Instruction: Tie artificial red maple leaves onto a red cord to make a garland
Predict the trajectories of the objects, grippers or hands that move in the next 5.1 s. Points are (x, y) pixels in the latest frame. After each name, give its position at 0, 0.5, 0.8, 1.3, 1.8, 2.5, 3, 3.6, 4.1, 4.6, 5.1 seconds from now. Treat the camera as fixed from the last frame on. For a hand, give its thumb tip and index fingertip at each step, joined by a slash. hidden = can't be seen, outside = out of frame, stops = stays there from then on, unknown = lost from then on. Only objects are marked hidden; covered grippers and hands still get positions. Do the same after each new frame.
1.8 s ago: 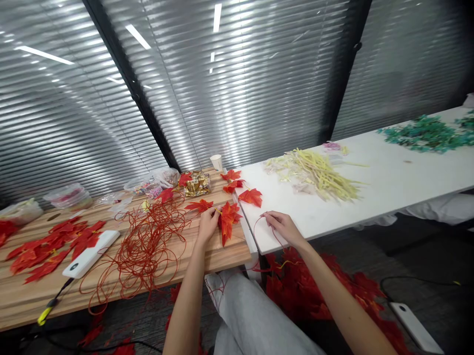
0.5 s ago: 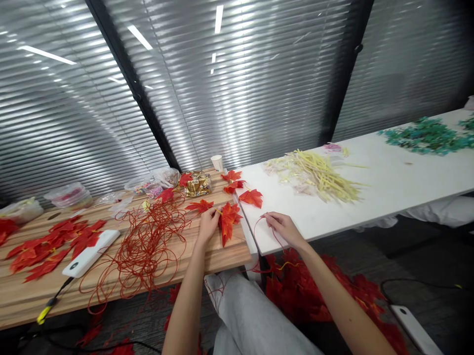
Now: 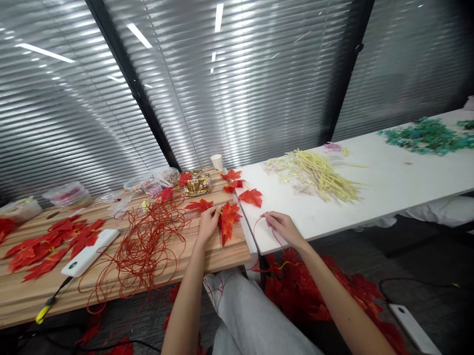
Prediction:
red maple leaf sprig: (227, 216) (227, 217) (227, 217) (228, 216) (229, 217) (229, 216) (230, 216) (231, 215) (207, 209) (216, 207) (225, 205)
left hand: (221, 208)/(224, 213) (221, 208)/(224, 214) (221, 208)/(225, 213) (222, 208)/(226, 212) (222, 209)/(224, 215) (222, 209)/(225, 214) (223, 209)/(226, 215) (220, 208)/(224, 213) (199, 202)/(203, 211) unknown

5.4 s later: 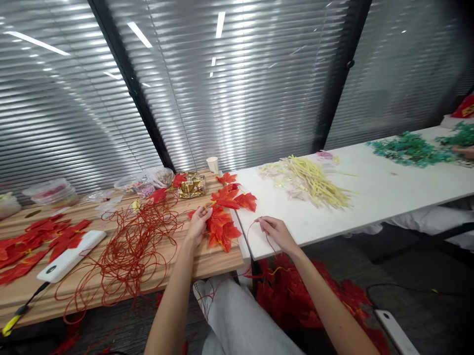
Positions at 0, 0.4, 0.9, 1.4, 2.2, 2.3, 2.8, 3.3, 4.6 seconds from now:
red cord: (256, 221) (255, 222) (255, 223) (255, 222) (255, 223) (255, 222) (255, 223) (253, 222) (269, 234)
red maple leaf sprig: (221, 207) (221, 209) (220, 209) (220, 212) (219, 212) (220, 210) (230, 213) (227, 216) (249, 210)
left hand: (215, 210)/(213, 204) (215, 211)/(214, 206) (212, 211)/(211, 205) (213, 211)/(212, 207) (213, 212)/(211, 206) (214, 213)/(212, 207) (223, 224)/(222, 216) (221, 228)/(219, 222) (246, 217)/(243, 214)

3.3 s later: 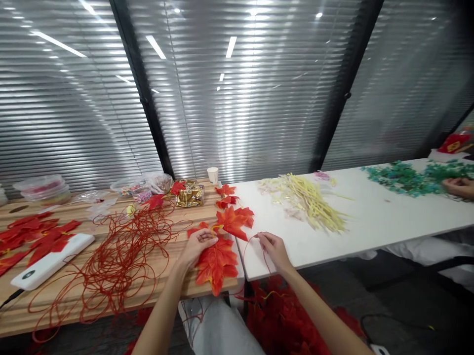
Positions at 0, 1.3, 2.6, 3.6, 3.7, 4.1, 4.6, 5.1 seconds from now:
red cord: (252, 238) (267, 252) (256, 233) (241, 240) (241, 239) (243, 242) (246, 241) (245, 238)
red maple leaf sprig: (226, 229) (248, 224) (251, 234) (239, 217) stops
left hand: (219, 241)/(216, 235) (245, 232)/(242, 228) (248, 228)/(249, 229) (232, 215)/(231, 214) (231, 215)/(230, 215) (231, 218)/(233, 216) stops
right hand: (260, 233)/(255, 238) (255, 236)/(248, 238) (259, 236)/(257, 245) (233, 216)/(231, 220) (235, 215)/(232, 220) (233, 217)/(237, 225) stops

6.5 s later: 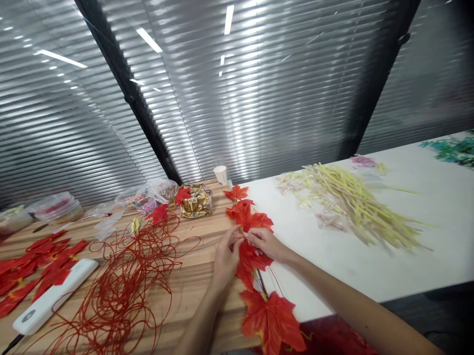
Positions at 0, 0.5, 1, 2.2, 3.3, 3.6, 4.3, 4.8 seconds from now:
red cord: (267, 274) (265, 275) (268, 273) (273, 281) (269, 274) (280, 257) (317, 246) (354, 282)
red maple leaf sprig: (252, 237) (252, 238) (253, 237) (249, 242) (248, 237) (254, 225) (315, 237) (346, 247)
red maple leaf sprig: (270, 318) (270, 318) (270, 318) (270, 318) (270, 318) (269, 320) (276, 349) (274, 340)
left hand: (239, 240)/(240, 226) (238, 242)/(244, 231) (240, 245)/(247, 232) (244, 242)/(243, 236) (237, 242)/(236, 236) (269, 296)/(267, 266) (226, 263)/(260, 258) (256, 296)/(256, 269)
right hand: (244, 234)/(253, 244) (243, 237)/(252, 247) (246, 234)/(252, 244) (243, 245)/(252, 253) (247, 237)/(252, 244) (266, 219)/(270, 229) (326, 238)/(327, 251) (354, 248)/(352, 263)

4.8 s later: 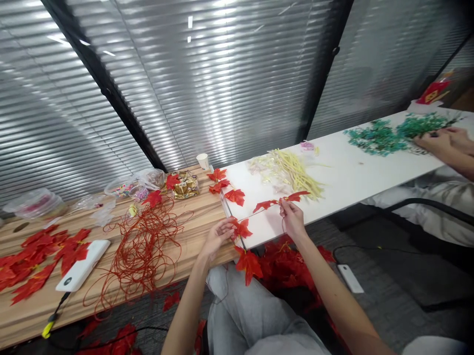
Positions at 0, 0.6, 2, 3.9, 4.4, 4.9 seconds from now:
red cord: (281, 217) (287, 225) (323, 230) (255, 292) (276, 291) (265, 285)
red maple leaf sprig: (280, 201) (293, 216) (343, 218) hidden (239, 256) (234, 266)
red maple leaf sprig: (244, 249) (244, 246) (253, 270) hidden hidden hidden
left hand: (234, 231)/(234, 220) (240, 246)/(246, 240) (264, 260)/(263, 247) unknown
right hand: (282, 201)/(282, 208) (297, 221)/(295, 227) (353, 224)/(349, 231) (266, 265)/(254, 257) (267, 275)/(256, 267) (252, 275)/(249, 276)

